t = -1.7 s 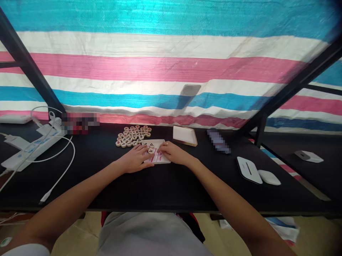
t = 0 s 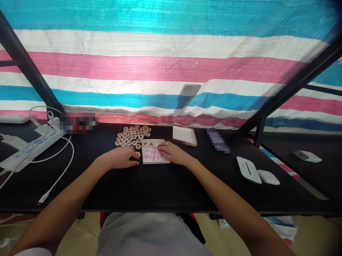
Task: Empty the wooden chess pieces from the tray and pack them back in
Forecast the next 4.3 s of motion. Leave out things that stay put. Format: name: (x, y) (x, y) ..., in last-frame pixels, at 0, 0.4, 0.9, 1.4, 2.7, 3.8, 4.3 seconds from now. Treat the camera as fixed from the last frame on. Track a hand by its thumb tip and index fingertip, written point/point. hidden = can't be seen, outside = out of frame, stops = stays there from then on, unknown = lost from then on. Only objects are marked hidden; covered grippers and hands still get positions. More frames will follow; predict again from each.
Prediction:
round wooden chess piece: (138, 154) (138, 151) (138, 146) stops
left hand: (138, 163)/(139, 162) (138, 161)/(140, 157) (140, 160)/(138, 160) (140, 160)/(137, 161) (145, 158)/(139, 160) stops

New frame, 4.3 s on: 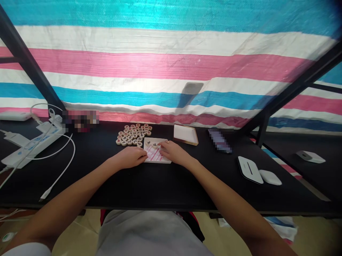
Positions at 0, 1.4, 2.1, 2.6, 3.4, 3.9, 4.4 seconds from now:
left hand: (147, 157)/(143, 161) (147, 158)/(142, 162) (149, 157)/(147, 157) (153, 162)/(155, 154) (152, 158)/(153, 150) stops

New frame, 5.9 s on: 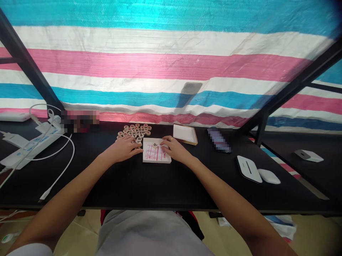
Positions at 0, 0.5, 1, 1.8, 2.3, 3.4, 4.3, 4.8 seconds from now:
left hand: (142, 150)/(142, 146) (138, 160)/(141, 155) (135, 162)/(137, 157) (138, 157)/(141, 153) (139, 157)/(142, 149) (139, 156)/(140, 151) (146, 156)/(142, 157) (146, 157)/(142, 158)

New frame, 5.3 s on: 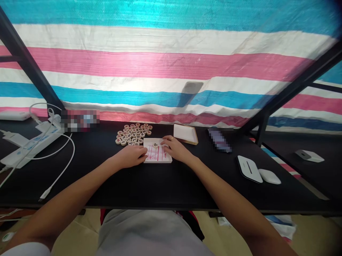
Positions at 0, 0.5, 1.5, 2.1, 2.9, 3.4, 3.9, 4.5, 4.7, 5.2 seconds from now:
round wooden chess piece: (156, 144) (156, 144) (156, 144) (155, 146) (155, 147) (148, 145) (144, 147) (139, 150) (139, 150) (139, 146)
left hand: (146, 156)/(142, 158) (147, 157)/(142, 159) (150, 157)/(149, 156) (156, 157)/(159, 150) (157, 158)/(160, 153) (151, 152)/(153, 149) (140, 157)/(141, 158) (139, 158)/(142, 158) (139, 157)/(141, 157) (138, 159)/(138, 158)

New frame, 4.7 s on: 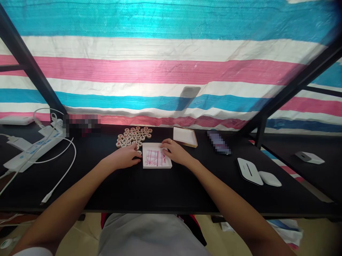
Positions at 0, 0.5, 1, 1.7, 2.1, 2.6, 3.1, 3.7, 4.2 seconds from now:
left hand: (140, 160)/(142, 160) (139, 162)/(139, 161) (141, 159)/(141, 159) (147, 160)/(142, 162) stops
right hand: (164, 150)/(159, 149) (164, 150)/(159, 149) (164, 150)/(160, 149) (159, 154)/(158, 149) (159, 156)/(161, 153) (159, 159)/(162, 156) (160, 156)/(161, 155) (161, 155)/(163, 157) (160, 157)/(163, 153)

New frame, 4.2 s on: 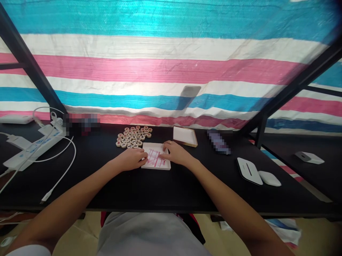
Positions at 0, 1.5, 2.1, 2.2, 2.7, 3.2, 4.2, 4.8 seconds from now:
folded white chessboard sheet with red lines: (156, 158) (156, 158) (156, 157) (156, 157) (156, 158) (155, 157) (154, 152) (154, 149)
left hand: (147, 159)/(144, 161) (148, 159)/(145, 160) (148, 159)/(146, 159) (148, 159)/(146, 158) (150, 163)/(145, 156) (148, 161)/(147, 155) (149, 151)/(145, 156) (149, 146)/(146, 152)
right hand: (160, 156)/(163, 152) (159, 157)/(161, 153) (160, 155)/(162, 157) (160, 154)/(161, 154) (157, 160)/(157, 152) (158, 157)/(157, 154) (158, 150)/(157, 140) (159, 146)/(164, 151)

